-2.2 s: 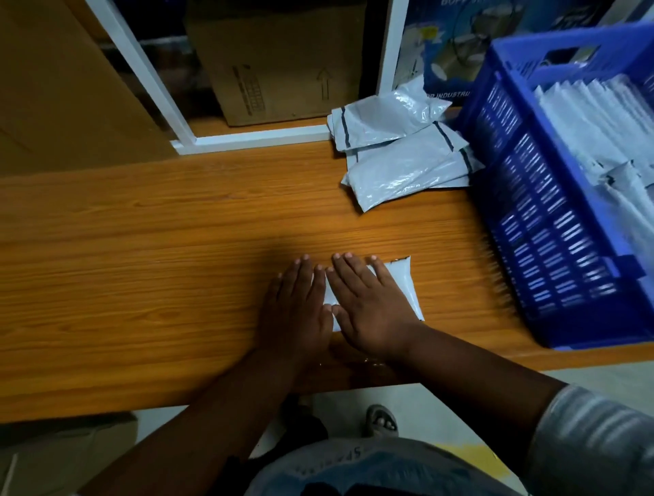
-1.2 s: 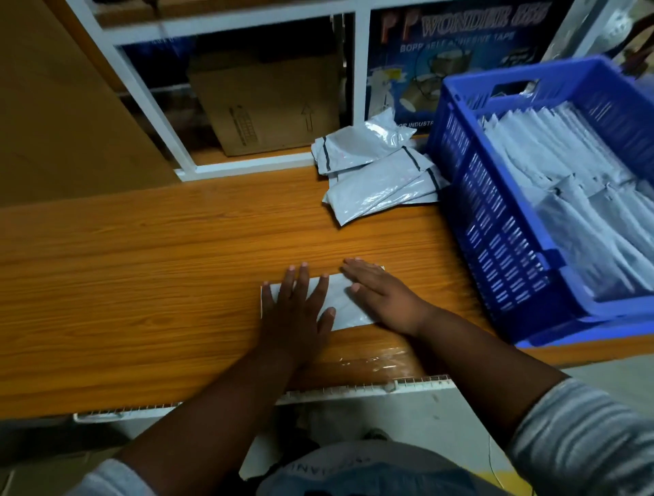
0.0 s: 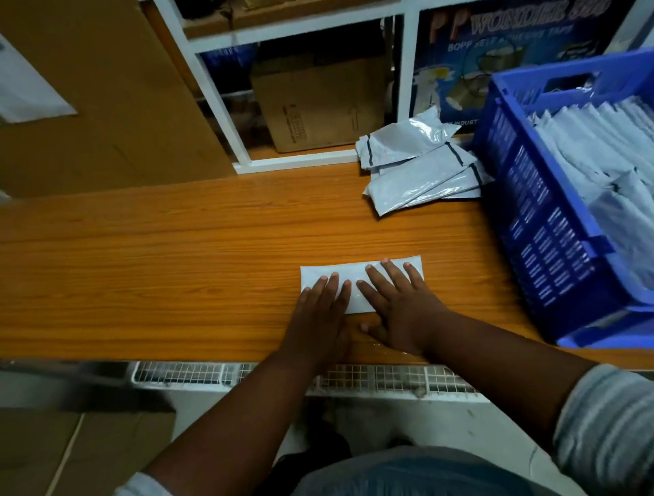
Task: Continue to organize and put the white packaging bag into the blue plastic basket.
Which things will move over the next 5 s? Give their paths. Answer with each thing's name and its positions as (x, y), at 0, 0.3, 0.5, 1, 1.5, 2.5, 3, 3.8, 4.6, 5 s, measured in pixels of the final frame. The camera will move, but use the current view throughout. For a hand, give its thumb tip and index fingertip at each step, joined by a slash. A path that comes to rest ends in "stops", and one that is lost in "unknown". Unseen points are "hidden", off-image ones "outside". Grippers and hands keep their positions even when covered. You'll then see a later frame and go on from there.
white packaging bag: (360, 283) (361, 286) (361, 284) (359, 289) (357, 287) (393, 334) (404, 359) (548, 202) outside (627, 254)
left hand: (346, 327)/(345, 289) (327, 327)/(320, 288) (323, 324)/(319, 294) (324, 306)/(310, 282) (329, 316)/(311, 287) (313, 301)/(299, 297) (371, 316)/(346, 290) (501, 181)/(495, 158) (591, 202)/(576, 166) (590, 201)/(578, 160)
right hand: (364, 324)/(363, 283) (332, 335)/(333, 295) (333, 328)/(332, 293) (395, 295)/(400, 264) (394, 306)/(395, 271) (384, 287)/(394, 281) (387, 350)/(406, 324) (620, 141)/(633, 106) outside (627, 250)/(626, 229)

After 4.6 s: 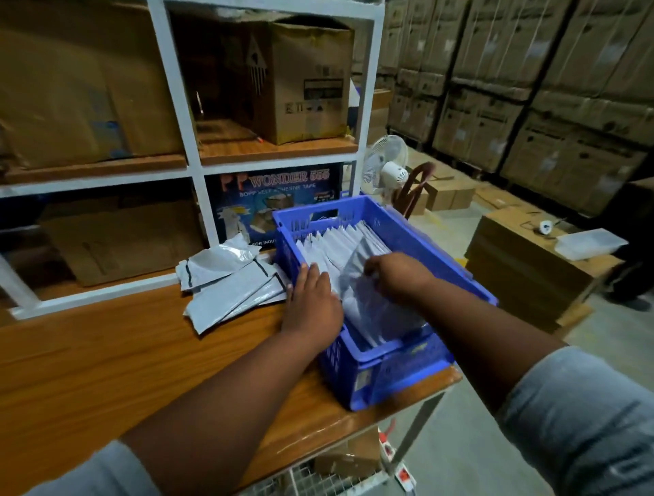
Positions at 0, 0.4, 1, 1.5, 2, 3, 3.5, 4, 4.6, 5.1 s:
white packaging bag: (373, 302) (375, 322) (377, 325) (377, 308) (377, 308) hidden hidden hidden hidden hidden
white packaging bag: (227, 295) (227, 295) (227, 295) (227, 295) (211, 291) (145, 418) (156, 409) (169, 409) (164, 408) (163, 406)
left hand: (334, 295)/(323, 271) (333, 294)/(323, 267) (335, 294)/(323, 268) (288, 282)/(279, 258) (197, 328)/(200, 314) (81, 397)/(89, 400) (112, 397)/(105, 391) (142, 429)/(126, 400) (146, 413)/(133, 387) (161, 409)/(149, 383)
right hand: (379, 280)/(366, 272) (372, 320)/(370, 305) (385, 332)/(355, 314) (331, 266)/(319, 260) (227, 309)/(221, 286) (182, 397)/(192, 387) (186, 365)/(192, 356) (146, 417)/(144, 388) (153, 396)/(160, 375) (169, 397)/(177, 366)

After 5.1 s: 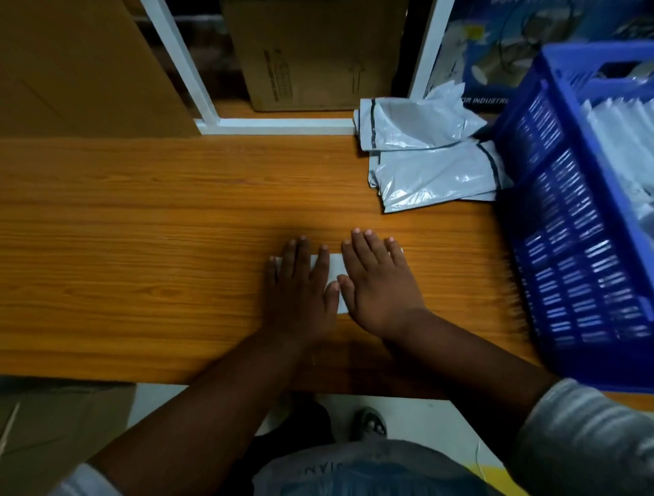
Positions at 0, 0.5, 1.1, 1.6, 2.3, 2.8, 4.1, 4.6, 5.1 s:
white packaging bag: (336, 281) (351, 285) (336, 285) (344, 283) (347, 287) (329, 294) outside outside outside
left hand: (334, 284)/(321, 250) (346, 299)/(331, 261) (336, 311)/(330, 267) (315, 305)/(305, 284) (328, 295)/(327, 257) (292, 314)/(266, 273) (653, 292)/(592, 293) (555, 250)/(513, 260) (486, 223)/(464, 229)
right hand: (344, 276)/(351, 243) (366, 293)/(372, 247) (340, 310)/(345, 265) (317, 309)/(313, 272) (354, 295)/(357, 252) (333, 309)/(346, 262) outside outside/(607, 278) outside

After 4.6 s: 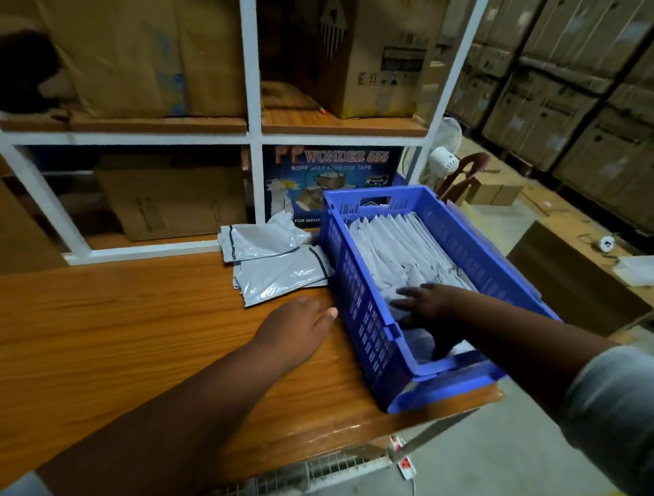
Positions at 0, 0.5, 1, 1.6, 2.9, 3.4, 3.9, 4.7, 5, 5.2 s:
white packaging bag: (421, 332) (435, 335) hidden hidden hidden hidden hidden hidden hidden hidden
white packaging bag: (284, 274) (284, 274) (285, 270) (243, 288) (236, 375) (233, 373) (234, 372) (239, 363) stops
left hand: (334, 307)/(322, 320) (304, 299)/(295, 306) (253, 302)/(262, 273) (196, 261)/(202, 264) (197, 369)/(183, 343) (198, 365)/(182, 339) (227, 362)/(213, 336) (224, 349)/(212, 331) (243, 394)/(241, 352) (242, 402)/(243, 354)
right hand: (429, 356)/(389, 321) (404, 312)/(406, 303) (305, 260)/(312, 257) (266, 271)/(274, 249) (201, 362)/(208, 334) (208, 357)/(212, 337) (231, 356)/(239, 328) (252, 354)/(254, 322) (242, 386)/(252, 342) (243, 385)/(252, 341)

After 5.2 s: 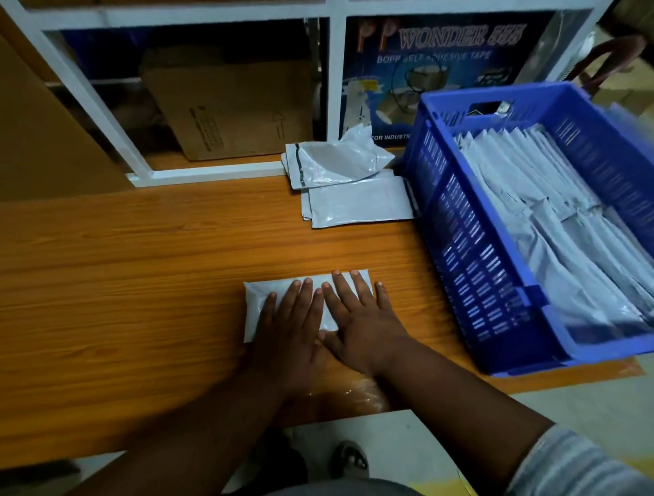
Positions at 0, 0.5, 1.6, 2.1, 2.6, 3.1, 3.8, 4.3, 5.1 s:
white packaging bag: (309, 305) (308, 306) (313, 302) (310, 305) (308, 303) (301, 297) (392, 252) (610, 231) (552, 283)
left hand: (320, 346)/(318, 295) (294, 329)/(294, 284) (304, 323)/(303, 286) (267, 333)/(253, 293) (291, 322)/(286, 286) (255, 336)/(237, 293) (339, 271)/(330, 288) (558, 239)/(485, 200) (529, 254)/(490, 193)
right hand: (320, 329)/(328, 283) (297, 328)/(296, 281) (302, 328)/(291, 289) (358, 309)/(371, 274) (303, 323)/(307, 286) (324, 311)/(333, 270) (390, 239)/(409, 222) (615, 223)/(641, 217) (534, 316)/(489, 259)

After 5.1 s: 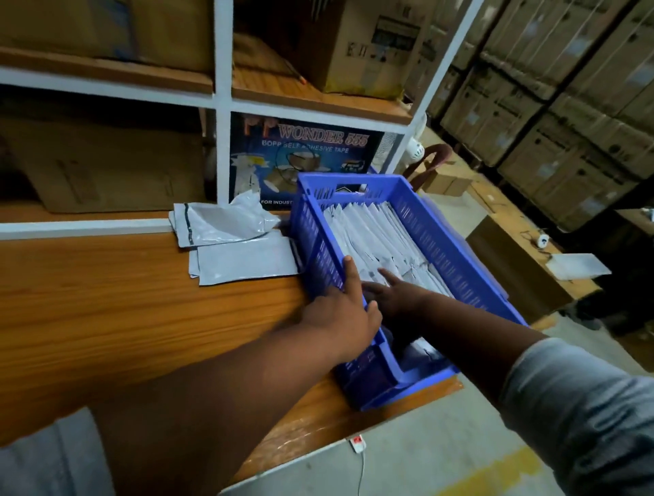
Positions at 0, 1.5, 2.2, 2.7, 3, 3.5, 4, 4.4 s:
white packaging bag: (247, 259) (235, 260) (208, 307) (178, 394) (197, 384) (201, 383) (200, 372) (194, 375)
left hand: (374, 302)/(346, 255) (204, 290)/(204, 267) (126, 270)/(126, 292) (99, 380)/(86, 375) (150, 396)/(136, 362) (154, 394)/(139, 360) (184, 384)/(175, 347) (183, 380)/(176, 343)
right hand: (389, 351)/(357, 306) (258, 288)/(256, 243) (228, 267)/(242, 275) (201, 329)/(216, 325) (160, 365)/(161, 328) (162, 382)/(163, 346) (185, 377)/(193, 338) (189, 372)/(191, 336)

